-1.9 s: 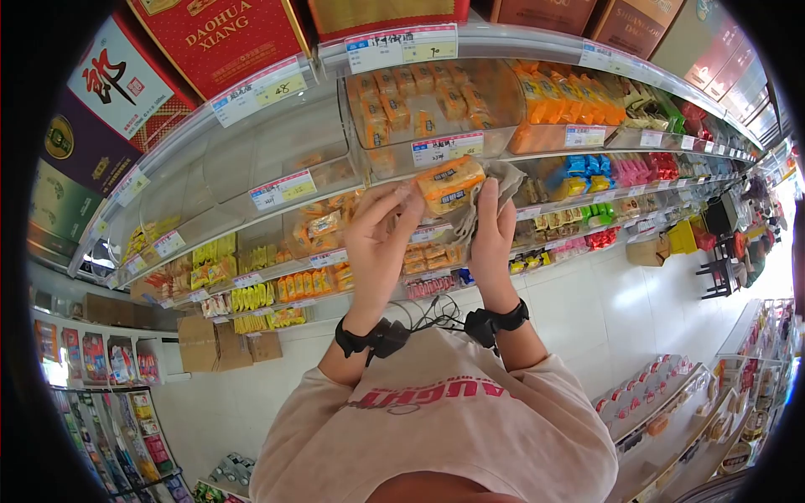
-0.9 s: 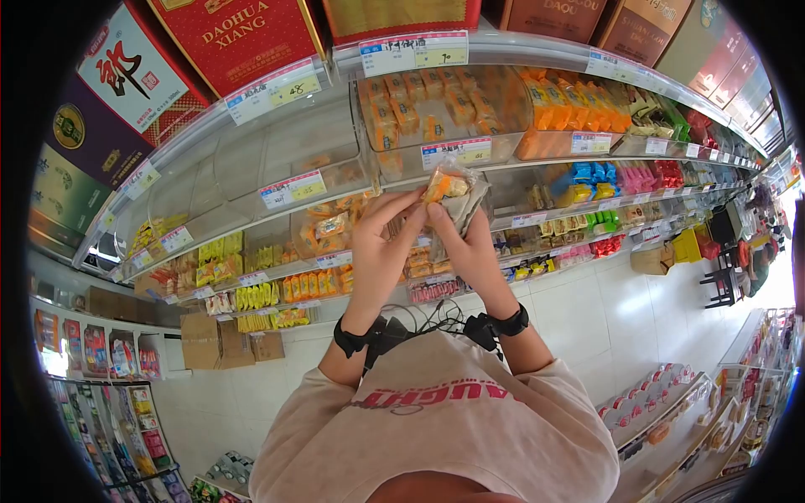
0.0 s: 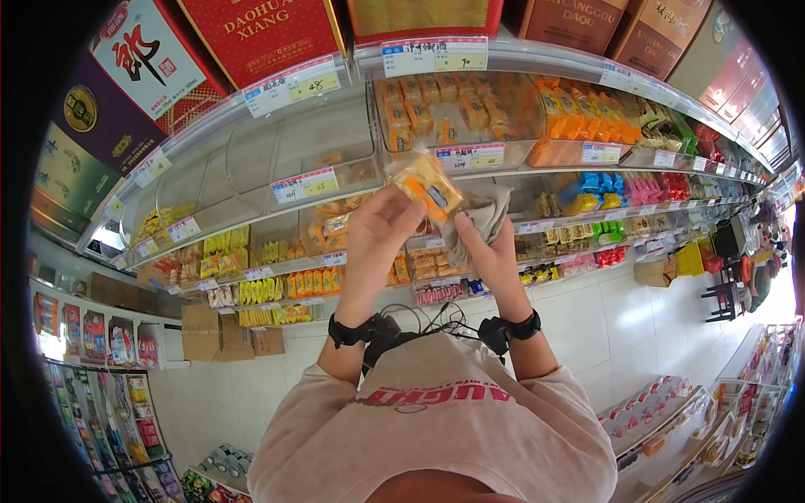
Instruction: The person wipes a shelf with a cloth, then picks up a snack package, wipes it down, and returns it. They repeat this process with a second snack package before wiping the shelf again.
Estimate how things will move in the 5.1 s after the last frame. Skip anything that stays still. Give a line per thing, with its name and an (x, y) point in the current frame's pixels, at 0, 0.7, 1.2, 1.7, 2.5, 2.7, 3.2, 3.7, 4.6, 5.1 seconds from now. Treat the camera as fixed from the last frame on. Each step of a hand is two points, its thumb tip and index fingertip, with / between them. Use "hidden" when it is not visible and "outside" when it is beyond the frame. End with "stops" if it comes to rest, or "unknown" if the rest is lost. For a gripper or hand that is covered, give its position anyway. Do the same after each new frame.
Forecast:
gray cleaning cloth: (481, 218) (498, 199) (502, 219) (490, 222) (486, 217) (472, 229) (491, 221) (508, 218) (456, 230) (431, 236)
orange and clear snack packet: (428, 186) (462, 214) (449, 230) (445, 234) (420, 199) (433, 200) (445, 207) (460, 216) (432, 243) (392, 250)
left hand: (420, 203)/(421, 198) (439, 219)/(431, 188) (429, 222)/(433, 214) (430, 223)/(431, 206) (407, 202)/(391, 173) (428, 211)/(413, 180) (453, 223)/(426, 185) (457, 234)/(449, 201) (458, 247)/(452, 216) (386, 251)/(387, 234)
right hand: (452, 226)/(457, 203) (506, 196)/(485, 195) (476, 212)/(478, 213) (471, 219)/(475, 225) (484, 205)/(473, 207) (452, 224)/(446, 214) (481, 219)/(472, 183) (500, 204)/(485, 180) (448, 230)/(457, 196) (410, 252)/(416, 244)

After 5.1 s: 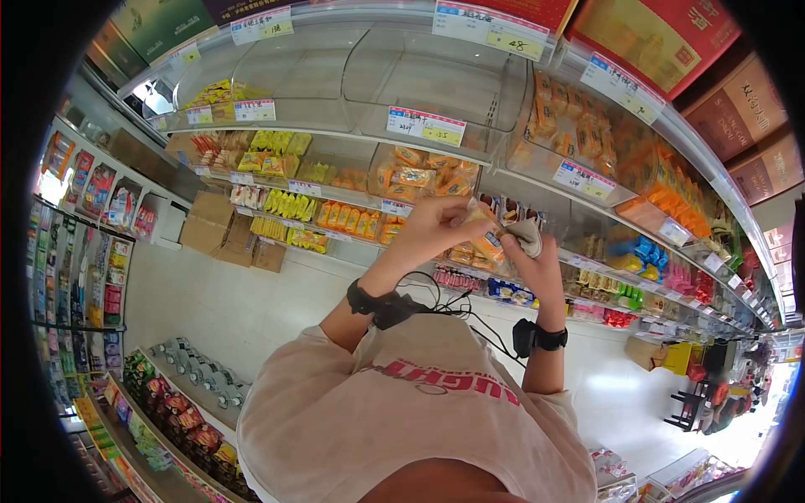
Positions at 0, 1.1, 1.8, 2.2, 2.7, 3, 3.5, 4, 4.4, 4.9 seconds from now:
gray cleaning cloth: (525, 234) (435, 176) (490, 209) (601, 134) (591, 139) (591, 140) (644, 164) (643, 253) (639, 260) (639, 260)
orange and clear snack packet: (484, 230) (412, 177) hidden hidden hidden hidden hidden hidden hidden hidden
orange and clear snack packet: (577, 150) (577, 150) (577, 150) hidden hidden hidden (632, 144) (636, 203) (625, 204) (620, 205)
left hand: (484, 230)/(487, 213) (403, 155)/(396, 149) (455, 206)/(477, 184) (586, 150)/(583, 146) (580, 149)/(577, 127) (569, 145)/(577, 121) (592, 142)/(604, 119) (568, 237)/(617, 208) (560, 240)/(606, 221) (557, 238)/(603, 221)
right hand: (501, 240)/(505, 234) (431, 189)/(439, 159) (491, 229)/(490, 195) (600, 148)/(610, 141) (588, 148)/(586, 158) (583, 154)/(584, 163) (639, 162)/(641, 142) (659, 245)/(639, 212) (612, 246)/(632, 211) (608, 245)/(629, 212)

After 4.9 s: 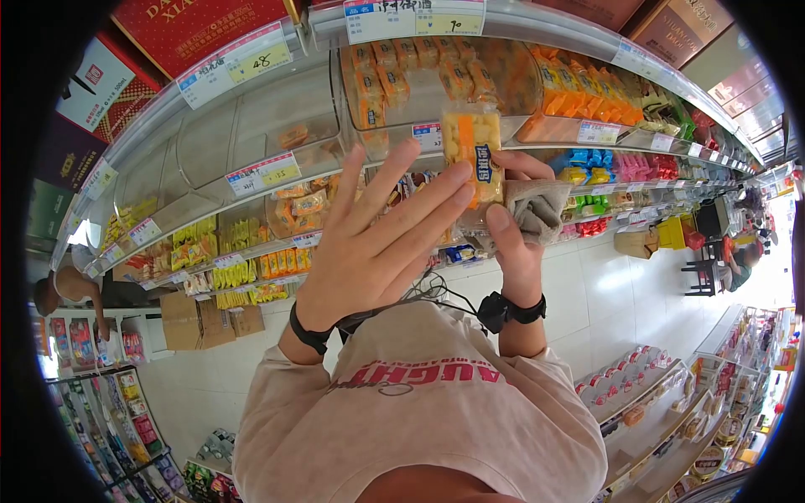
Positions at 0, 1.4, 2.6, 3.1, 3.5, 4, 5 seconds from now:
gray cleaning cloth: (536, 210) (507, 223) (492, 185) (471, 195) (492, 198) (476, 202) (456, 202)
orange and clear snack packet: (472, 160) (443, 169) (432, 188) (420, 203) (429, 209) (431, 189) (416, 186)
left hand: (415, 235)/(457, 191) (407, 244)/(437, 212) (420, 222)/(399, 158) (412, 234)/(419, 171) (426, 239)/(426, 182) (430, 227)/(411, 167) (402, 210)/(395, 169)
right hand: (482, 212)/(499, 155) (452, 228)/(479, 150) (553, 185)/(511, 133) (450, 185)/(445, 172) (482, 176)/(475, 161) (499, 205)/(451, 171) (467, 181)/(445, 157)

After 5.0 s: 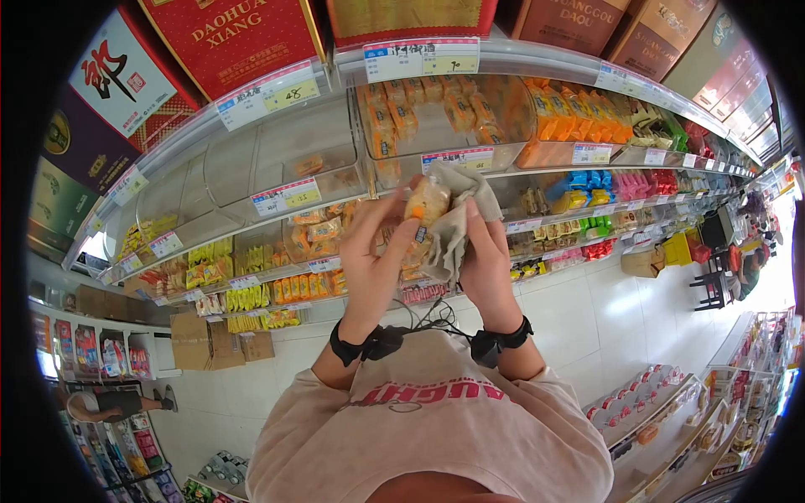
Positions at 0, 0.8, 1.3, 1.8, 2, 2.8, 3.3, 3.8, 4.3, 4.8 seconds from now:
gray cleaning cloth: (460, 220) (466, 214) (484, 202) (476, 211) (473, 210) (440, 238) (467, 243) (499, 217) (488, 221) (443, 227)
orange and clear snack packet: (425, 207) (433, 206) (435, 213) (428, 208) (440, 218) (404, 219) (422, 215) (413, 213) (423, 225) (417, 226)
left hand: (413, 228)/(407, 192) (428, 228)/(426, 192) (413, 215)/(403, 193) (406, 210)/(394, 189) (425, 222)/(417, 195) (402, 219)/(390, 187) (409, 236)/(391, 180) (385, 213)/(379, 186) (400, 222)/(396, 198) (411, 224)/(414, 205)
right hand: (470, 201)/(450, 181) (460, 194)/(448, 184) (498, 176)/(478, 164) (470, 194)/(454, 177) (455, 205)/(450, 176) (412, 258)/(434, 218) (458, 213)/(438, 212) (485, 203)/(486, 188) (459, 215)/(457, 207) (416, 236)/(432, 178)

